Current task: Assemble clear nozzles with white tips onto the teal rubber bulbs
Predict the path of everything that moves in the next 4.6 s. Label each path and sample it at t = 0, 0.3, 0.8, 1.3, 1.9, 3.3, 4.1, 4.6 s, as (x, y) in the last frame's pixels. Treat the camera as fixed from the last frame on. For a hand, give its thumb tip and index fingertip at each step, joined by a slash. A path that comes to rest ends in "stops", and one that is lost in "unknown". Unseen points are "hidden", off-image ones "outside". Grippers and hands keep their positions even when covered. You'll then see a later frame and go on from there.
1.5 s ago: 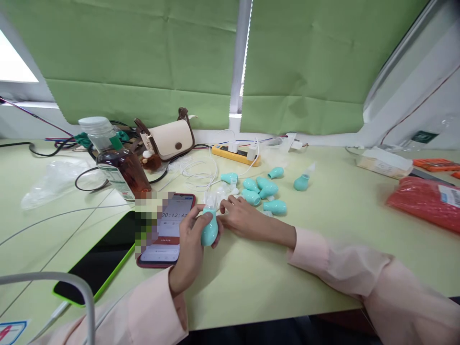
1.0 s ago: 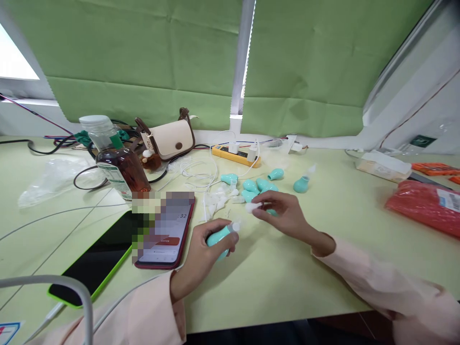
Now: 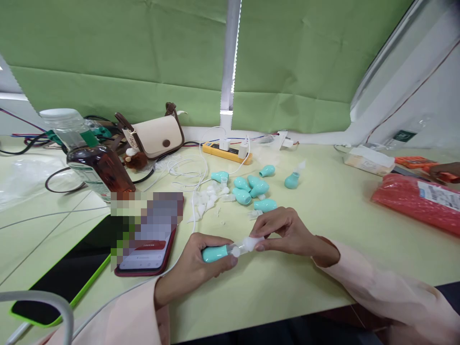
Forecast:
teal rubber bulb with clear nozzle: (216, 254) (215, 255) (217, 258) (216, 263) (253, 240) (280, 189) stops
white tip: (252, 243) (251, 245) (248, 252) (246, 251) (274, 205) (289, 174) stops
clear nozzle: (256, 214) (256, 214) (256, 214) (256, 214) (256, 214) (250, 228) (223, 242) (227, 244)
left hand: (239, 258)/(238, 268) (239, 260)/(239, 272) (239, 264)/(237, 276) (235, 265)/(235, 267) (236, 268)/(230, 221) (233, 254)/(236, 241) (235, 248)/(228, 236) (237, 252)/(236, 238)
right hand: (258, 253)/(250, 240) (259, 255)/(250, 244) (257, 262)/(244, 249) (253, 263)/(241, 247) (275, 206)/(273, 205) (248, 234)/(244, 225) (220, 209)/(225, 213) (238, 243)/(230, 243)

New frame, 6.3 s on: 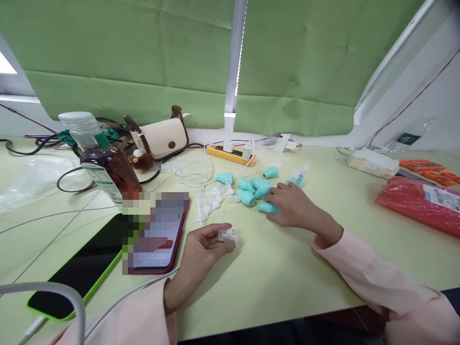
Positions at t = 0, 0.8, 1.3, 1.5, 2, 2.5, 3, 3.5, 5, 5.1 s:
teal rubber bulb: (270, 208) (257, 233) (257, 236) (256, 236) (257, 241) (260, 244) (259, 245) (256, 237) (224, 248) (216, 252)
clear nozzle: (228, 236) (230, 233) (230, 235) (230, 237) (231, 241) (235, 248) (234, 248) (235, 241) (222, 223) (220, 224)
left hand: (239, 244)/(232, 227) (236, 237)/(230, 234) (237, 241)/(231, 235) (238, 243)/(231, 238) (242, 250)/(234, 242) (241, 256)/(239, 247) (239, 258)/(242, 247) (235, 245)/(235, 226) (227, 224)/(232, 227) (227, 224)/(228, 231)
right hand: (270, 212)/(267, 203) (262, 248)/(252, 223) (260, 253)/(249, 224) (259, 256)/(245, 225) (259, 251)/(242, 234) (254, 229)/(259, 251) (250, 224)/(257, 254) (261, 245)/(255, 239) (258, 205)/(255, 190) (248, 204)/(244, 193)

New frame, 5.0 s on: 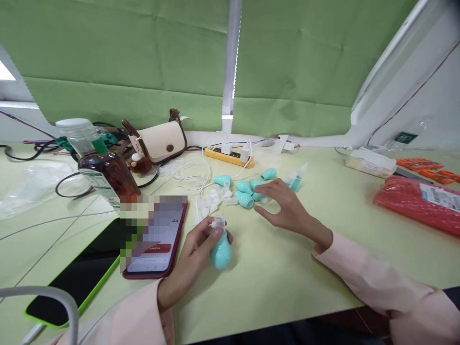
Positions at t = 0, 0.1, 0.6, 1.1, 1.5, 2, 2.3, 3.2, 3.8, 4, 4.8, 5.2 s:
teal rubber bulb: (221, 252) (213, 256) (212, 258) (215, 258) (212, 255) (212, 260) (213, 257) (217, 266) (286, 209) (292, 202) (289, 204) (289, 204)
clear nozzle: (218, 226) (217, 227) (224, 238) (228, 241) (224, 238) (227, 244) (230, 244) (234, 254) (296, 197) (300, 190) (296, 195) (296, 195)
white tip: hidden hidden hidden hidden hidden (245, 228) (243, 236) (246, 251) (302, 190) (305, 183) (301, 189) (301, 189)
left hand: (224, 227)/(228, 231) (224, 227)/(225, 234) (231, 239)/(227, 255) (232, 242)/(227, 260) (231, 243)/(229, 245) (234, 244)/(229, 265) (238, 249)/(230, 267) (239, 260)/(232, 275) (229, 246)/(238, 245) (231, 246)/(240, 249) (232, 255)/(241, 261) (233, 249)/(234, 249)
right hand: (255, 207)/(252, 192) (245, 206)/(241, 195) (230, 209)/(229, 203) (221, 207)/(216, 203) (217, 207)/(217, 208) (249, 234)/(248, 225) (248, 242)/(246, 232) (255, 260)/(243, 245) (304, 190)/(301, 189) (309, 183)/(309, 185) (237, 212)/(232, 201) (232, 210)/(224, 204)

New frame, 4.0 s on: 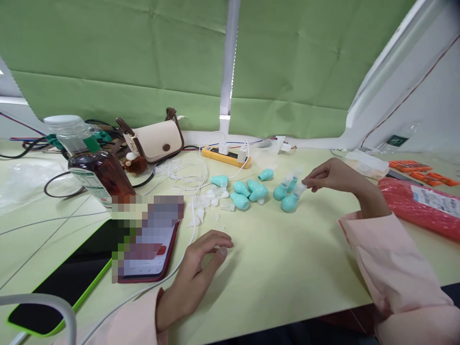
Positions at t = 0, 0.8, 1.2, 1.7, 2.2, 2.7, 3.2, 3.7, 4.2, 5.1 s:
clear nozzle: (227, 204) (227, 204) (223, 207) (210, 229) (209, 229) (218, 240) (217, 240) (218, 240) (216, 240) (223, 250)
left hand: (228, 248)/(237, 251) (229, 257)/(237, 264) (230, 251)/(231, 251) (216, 231)/(211, 223) (214, 230)/(211, 224) (228, 242)/(228, 234) (225, 244)/(225, 234) (227, 244)/(225, 234) (226, 243)/(225, 233) (229, 256)/(233, 245)
right hand: (306, 185)/(306, 187) (235, 213)/(230, 202) (229, 211)/(221, 205) (227, 238)/(224, 221) (224, 230)/(223, 230) (230, 241)/(224, 237) (231, 244)/(225, 244) (228, 242)/(225, 239) (229, 249)/(219, 235) (229, 251)/(222, 242)

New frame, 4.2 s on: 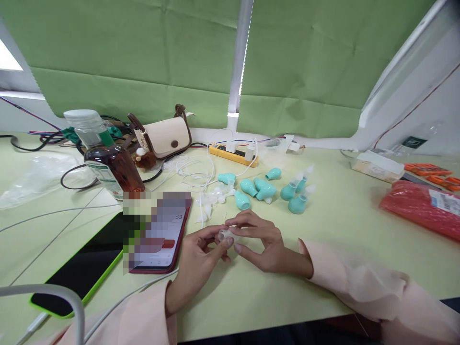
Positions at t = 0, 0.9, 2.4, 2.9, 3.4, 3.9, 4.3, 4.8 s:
teal rubber bulb: (242, 200) (242, 200) (247, 208) (254, 227) (254, 238) (257, 231) (257, 235) (247, 243)
clear nozzle: (226, 236) (233, 246) (226, 232) (231, 235) (231, 243) (234, 244) (243, 250) (226, 236)
left hand: (235, 239)/(233, 229) (237, 252)/(241, 241) (232, 232)/(230, 227) (235, 240)/(233, 235) (238, 250)/(239, 241) (236, 253)/(242, 244) (234, 259)/(252, 253) (234, 240)/(232, 232)
right hand: (237, 246)/(229, 231) (238, 247)/(231, 238) (253, 215)/(243, 202) (252, 240)/(246, 224) (244, 256)/(241, 237) (247, 250)/(242, 235) (247, 255)/(246, 246) (247, 250)/(238, 237)

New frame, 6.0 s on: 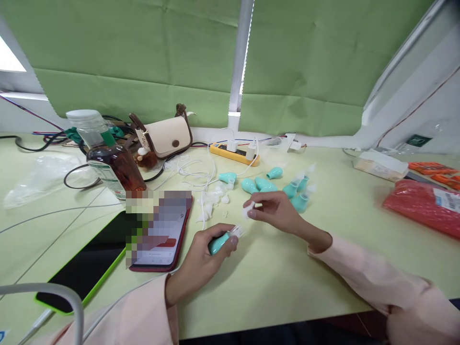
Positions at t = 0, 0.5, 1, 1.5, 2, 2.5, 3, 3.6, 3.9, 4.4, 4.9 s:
teal rubber bulb: (219, 243) (222, 254) (224, 261) (222, 264) (255, 252) (288, 206) (284, 201) stops
clear nozzle: (235, 233) (240, 248) (240, 254) (239, 256) (268, 231) (297, 194) (291, 191) stops
white tip: (249, 209) (251, 242) (250, 249) (251, 249) (277, 221) (303, 187) (296, 184) stops
clear nozzle: hidden hidden hidden hidden hidden hidden hidden (214, 198) (212, 200) (224, 239) (236, 257)
left hand: (238, 239)/(241, 234) (244, 255)/(246, 247) (242, 258)/(245, 261) (241, 262)/(247, 258) (248, 270)/(245, 226) (237, 248)/(248, 246) (235, 250)/(247, 247) (238, 256)/(252, 258) (238, 257)/(250, 259) (235, 232)/(229, 229) (241, 265)/(245, 252)
right hand: (246, 213)/(242, 211) (260, 250)/(250, 246) (258, 256)/(255, 256) (259, 261)/(254, 256) (273, 217)/(271, 221) (297, 186)/(307, 194) (290, 183)/(302, 191) (238, 200)/(233, 190) (215, 206)/(210, 198) (232, 250)/(224, 240) (226, 218)/(221, 217)

